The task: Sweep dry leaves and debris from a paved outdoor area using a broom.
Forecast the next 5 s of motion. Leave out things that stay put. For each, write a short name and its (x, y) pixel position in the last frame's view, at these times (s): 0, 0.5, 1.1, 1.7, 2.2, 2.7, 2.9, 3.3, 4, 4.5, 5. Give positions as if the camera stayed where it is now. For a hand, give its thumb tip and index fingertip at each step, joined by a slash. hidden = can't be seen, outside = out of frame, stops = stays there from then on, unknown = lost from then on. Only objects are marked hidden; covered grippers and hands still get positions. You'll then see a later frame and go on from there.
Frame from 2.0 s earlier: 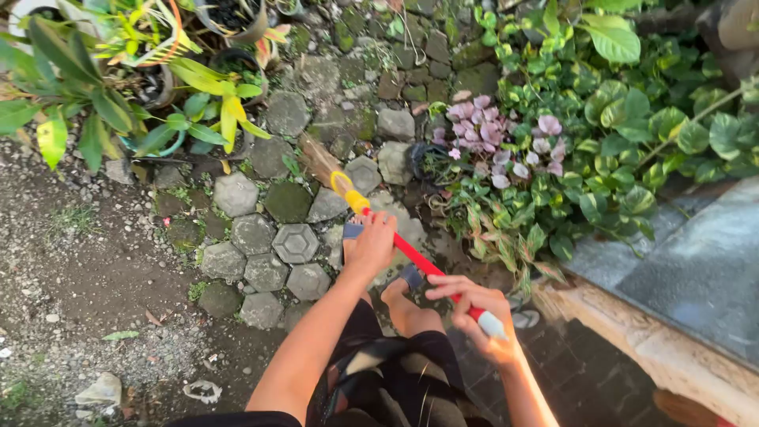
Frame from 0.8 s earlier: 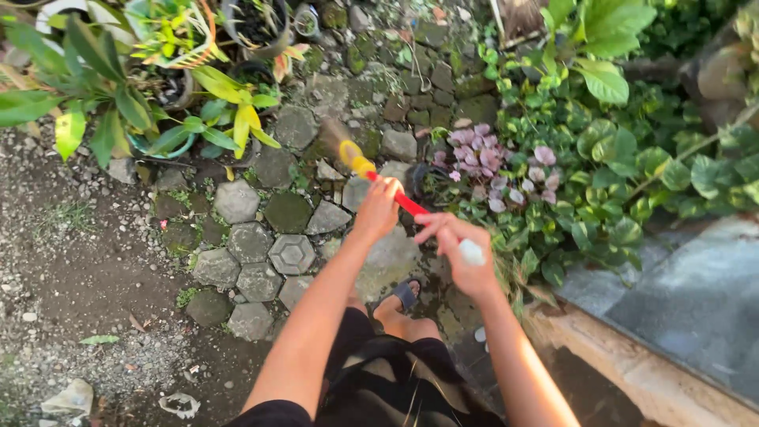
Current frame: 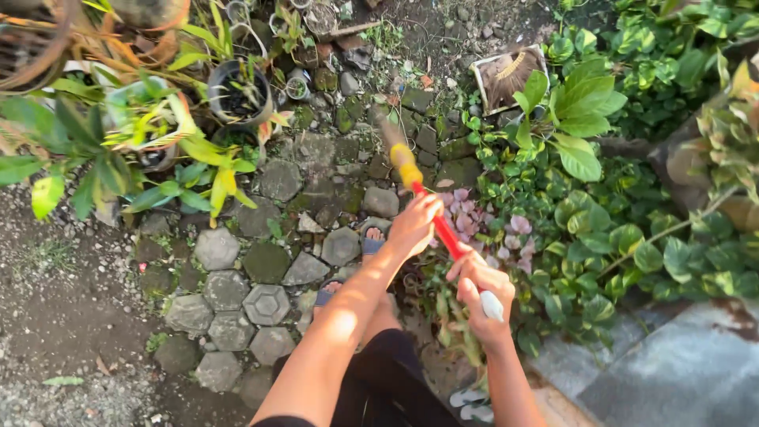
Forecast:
red-handled broom with yellow collar: (423, 198) (431, 161) (446, 129) (352, 198) (422, 134) (324, 207) (314, 204) (381, 123) (299, 225) (292, 227) (107, 356)
left hand: (430, 219)/(438, 212) (432, 181)/(430, 172) (457, 161)/(457, 153) (383, 214)/(373, 209) (449, 160)/(451, 145) (355, 228)/(348, 221) (348, 219)/(338, 214) (412, 143)/(404, 129) (342, 231)/(337, 229) (329, 235)/(328, 228) (190, 337)/(179, 331)
right hand: (461, 278)/(467, 298) (455, 187)/(461, 194) (522, 153)/(528, 180) (442, 183)/(450, 209) (475, 159)/(484, 189) (380, 214)/(391, 232) (394, 204)/(411, 227) (422, 159)/(436, 172) (373, 243)/(394, 244) (296, 279)/(310, 278) outside

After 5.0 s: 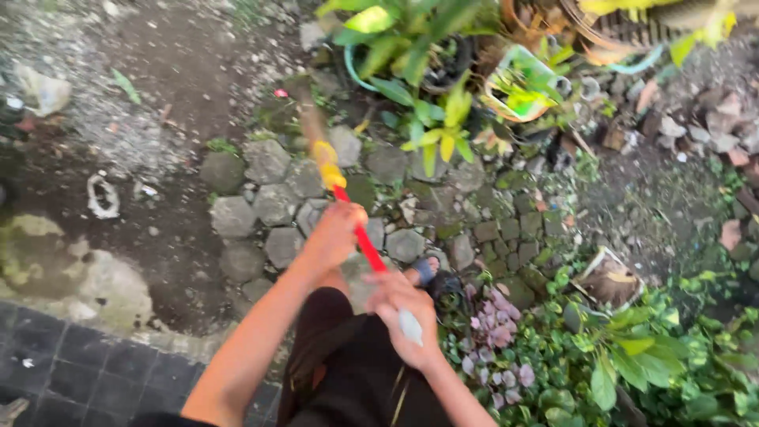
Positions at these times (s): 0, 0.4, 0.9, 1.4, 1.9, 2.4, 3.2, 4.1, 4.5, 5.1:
red-handled broom with yellow collar: (347, 209) (352, 204) (276, 166) (313, 242) (267, 256) (302, 236) (310, 214) (414, 234) (451, 260) (394, 255)
left hand: (356, 235)/(358, 225) (364, 213)/(358, 211) (295, 196)/(291, 194) (318, 254)/(317, 251) (292, 262)/(289, 264) (306, 253)/(316, 248) (304, 240)/(318, 236) (399, 234)/(406, 231) (433, 255)/(436, 251) (366, 239)/(370, 236)
right hand: (378, 307)/(373, 311) (317, 259)/(322, 264) (245, 279)/(260, 288) (270, 304)/(271, 305) (163, 375)/(166, 380) (249, 330)/(245, 343) (276, 304)/(273, 292) (465, 279)/(451, 289) (538, 370)/(503, 380) (414, 340)/(399, 345)

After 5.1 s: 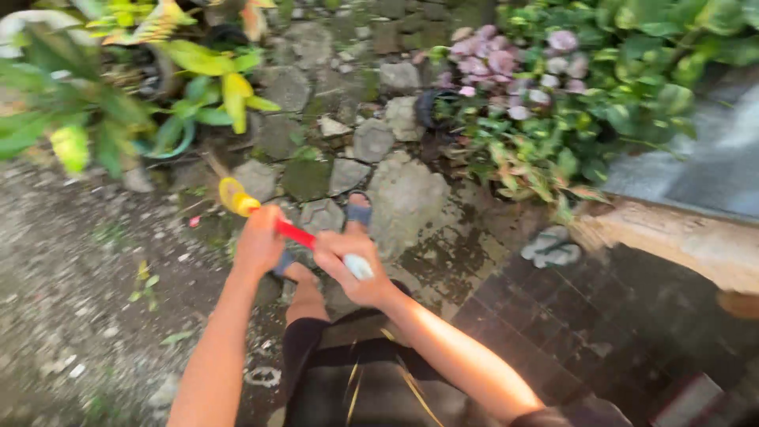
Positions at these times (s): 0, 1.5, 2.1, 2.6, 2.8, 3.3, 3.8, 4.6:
red-handled broom with yellow collar: (270, 222) outside outside outside outside outside outside outside
white ring-shaped scrap: (262, 377) (262, 377) (262, 377) (262, 377) (262, 377) (262, 377) (262, 377) (178, 401)
leafy sprig with a yellow leaf: (145, 286) (145, 286) outside (95, 302) stops
left hand: (281, 226)/(277, 221) (78, 335)/(73, 342) (65, 367)/(55, 367) (132, 399)/(124, 398) (140, 379)/(130, 378) outside (188, 390)/(179, 400) outside
right hand: (319, 255)/(328, 266) outside outside outside outside outside outside outside

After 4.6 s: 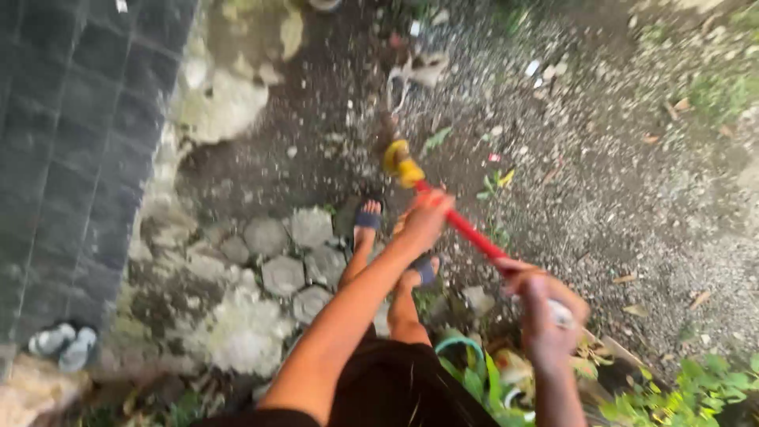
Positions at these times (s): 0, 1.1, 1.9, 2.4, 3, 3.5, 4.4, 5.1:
red-handled broom with yellow collar: (436, 203) (499, 156) (711, 190) (705, 118) outside (743, 30) (618, 52) (564, 24)
white ring-shaped scrap: (397, 88) (513, 119) (513, 119) (532, 113) (626, 92) (584, 103) stops
leafy sprig with a yellow leaf: (496, 184) (496, 184) (651, 144) (547, 184) stops
small pink wrapper: (493, 158) (493, 158) hidden hidden (700, 64) (624, 137) stops
left hand: (443, 208)/(446, 205) (502, 173)/(498, 181) (549, 208)/(556, 198) (517, 154)/(512, 154) (497, 118)/(494, 119) (474, 102)/(467, 105) (625, 69)/(627, 29) (536, 73)/(541, 62)
right hand: (532, 274)/(508, 285) (576, 241)/(549, 251) outside outside outside outside unknown

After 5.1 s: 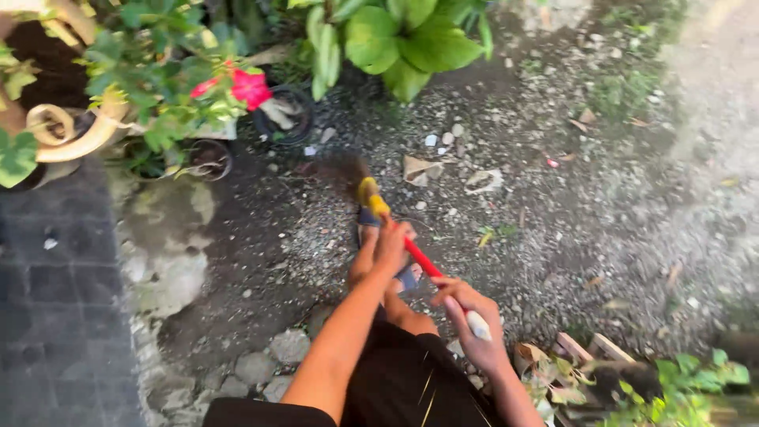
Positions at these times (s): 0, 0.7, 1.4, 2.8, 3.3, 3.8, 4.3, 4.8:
red-handled broom with yellow collar: (397, 234) (411, 245) (508, 250) (485, 299) (563, 293) (516, 300) (461, 358) (600, 377)
crumpled beige scrap: (421, 171) (451, 156) (509, 160) (525, 167) stops
white ring-shaped scrap: (483, 180) (483, 180) hidden (502, 201) (519, 198) (534, 196) stops
leafy sprig with a yellow leaf: (495, 235) (495, 235) (495, 235) (495, 235) (495, 235) (495, 235) (495, 235) (513, 241)
left hand: (408, 234)/(406, 230) (425, 256)/(418, 251) (517, 258)/(508, 252) (471, 281)/(476, 277) (547, 283)/(546, 285) (504, 302)/(510, 296) (429, 334)/(432, 327) (578, 352)/(581, 355)
right hand: (445, 299)/(441, 313) (502, 357)/(498, 371) (527, 365)/(524, 377) (615, 394)/(594, 407) (593, 380)/(587, 391) outside (557, 405)/(539, 415) outside

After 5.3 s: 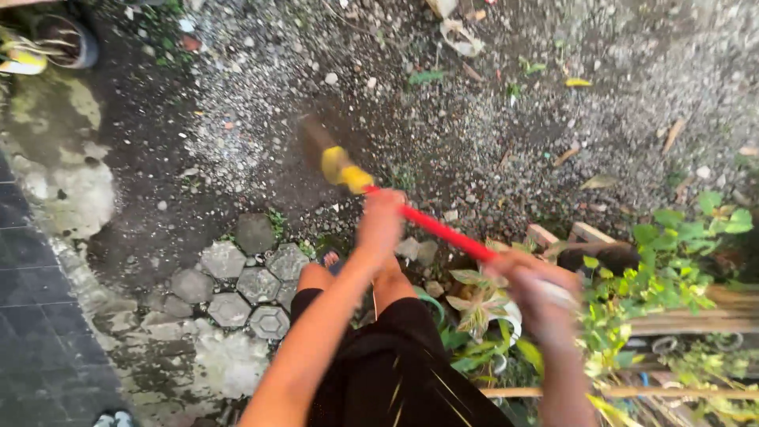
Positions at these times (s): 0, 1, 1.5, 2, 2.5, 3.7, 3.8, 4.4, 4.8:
red-handled broom with yellow collar: (390, 203) (413, 233) (550, 209) (309, 175) (291, 81) outside outside outside outside
left hand: (406, 209)/(404, 209) (427, 241)/(431, 227) (555, 215)/(563, 210) (322, 189)/(326, 178) (317, 96)/(320, 107) (338, 43)/(342, 26) (327, 32)/(326, 13) (319, 1)/outside outside
right hand: (527, 277)/(515, 297) (550, 301)/(542, 330) (629, 375)/(604, 396) (405, 244)/(402, 271) (358, 116)/(351, 129) outside outside outside outside

